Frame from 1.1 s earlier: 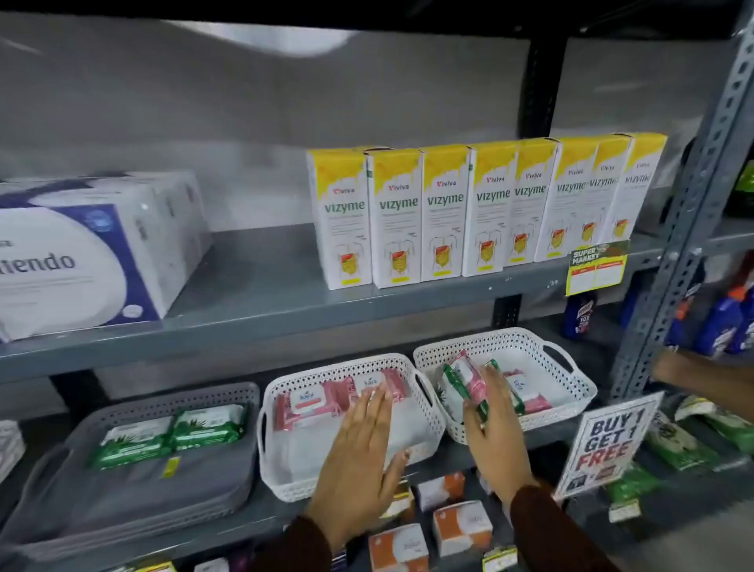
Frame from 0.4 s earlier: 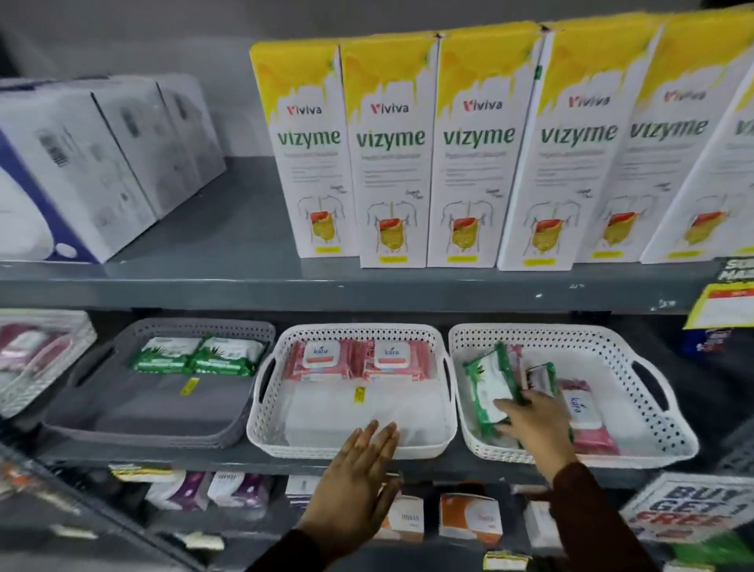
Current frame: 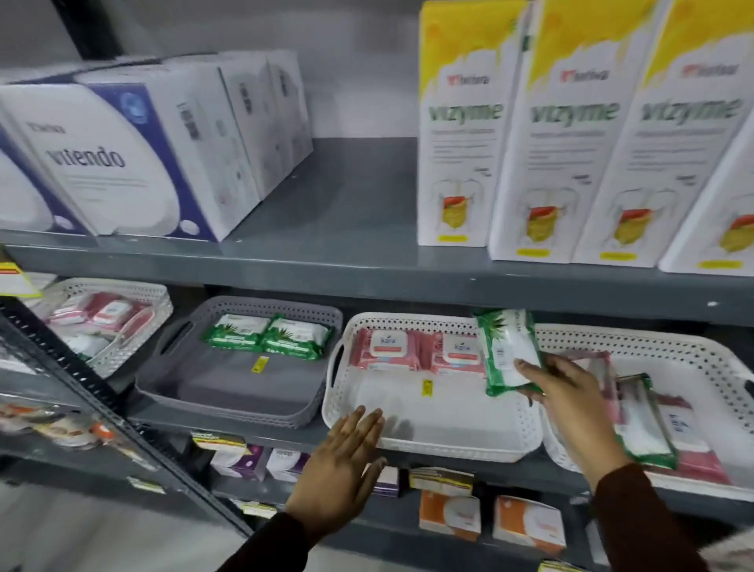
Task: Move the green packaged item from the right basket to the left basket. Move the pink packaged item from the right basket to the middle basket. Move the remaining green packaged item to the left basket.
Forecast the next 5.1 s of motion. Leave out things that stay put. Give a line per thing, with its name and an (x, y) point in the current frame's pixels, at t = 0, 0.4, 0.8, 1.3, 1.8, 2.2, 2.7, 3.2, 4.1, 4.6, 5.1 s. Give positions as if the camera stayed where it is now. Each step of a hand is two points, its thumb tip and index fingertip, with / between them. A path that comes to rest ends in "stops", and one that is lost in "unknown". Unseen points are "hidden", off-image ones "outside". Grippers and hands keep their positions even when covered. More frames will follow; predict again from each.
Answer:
green and white wipes pack: (509, 350) (307, 351) (275, 354) (283, 359) stops
pink Kara wipes pack: (596, 380) (596, 380) (596, 380) (596, 380) (566, 375) (557, 370) (476, 358) (466, 383) stops
green and white wipes pack: (642, 421) (642, 421) (642, 421) (642, 421) (642, 421) (642, 421) (642, 421) (642, 421) (370, 340) (226, 335) (237, 357)
left hand: (382, 460)/(382, 421) (271, 436)/(276, 401) (237, 429)/(245, 402) (391, 446)/(395, 410) (453, 455)/(445, 425) (451, 463)/(443, 419) (458, 474)/(438, 413) (456, 473)/(437, 414) (281, 460)/(286, 414) (186, 414)/(190, 392) (249, 439)/(250, 406)
right hand: (518, 369)/(522, 360) (316, 364)/(319, 337) (281, 378)/(279, 362) (505, 376)/(502, 363) (560, 380)/(595, 371) (546, 370)/(578, 361) (469, 373)/(485, 347) (558, 370)/(562, 355) (358, 372)/(380, 327) (225, 362)/(235, 339) (332, 351)/(319, 339)

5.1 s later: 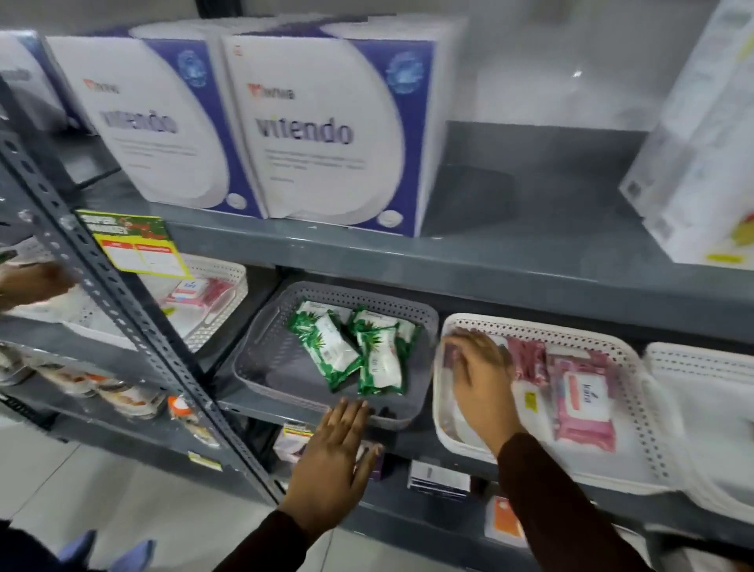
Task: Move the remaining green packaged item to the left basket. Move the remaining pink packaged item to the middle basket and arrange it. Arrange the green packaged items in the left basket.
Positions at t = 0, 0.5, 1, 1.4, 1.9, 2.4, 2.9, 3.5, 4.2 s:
pink Kara wipes pack: (583, 401) (583, 401) (583, 401) (583, 401) (584, 400) (580, 427) (576, 410) (588, 415) (588, 415)
green and white wipes pack: (331, 350) (331, 350) (331, 350) (331, 350) (331, 350) (331, 350) (331, 350) (344, 361) (324, 355)
pink Kara wipes pack: outside outside outside (517, 375) (518, 401) (499, 410) (504, 397) stops
left hand: (378, 446)/(367, 407) (583, 491)/(552, 456) (563, 486)/(533, 448) (513, 476)/(497, 440) (514, 407)/(525, 371) (503, 414)/(514, 379) (509, 399)/(510, 389) (318, 357)/(350, 331) (315, 354)/(316, 354)
right hand: (462, 358)/(444, 343) outside outside (537, 410)/(541, 373) (575, 404)/(613, 390) (616, 432)/(571, 396) (595, 430)/(580, 394) (381, 366)/(395, 351) (398, 377)/(370, 353)

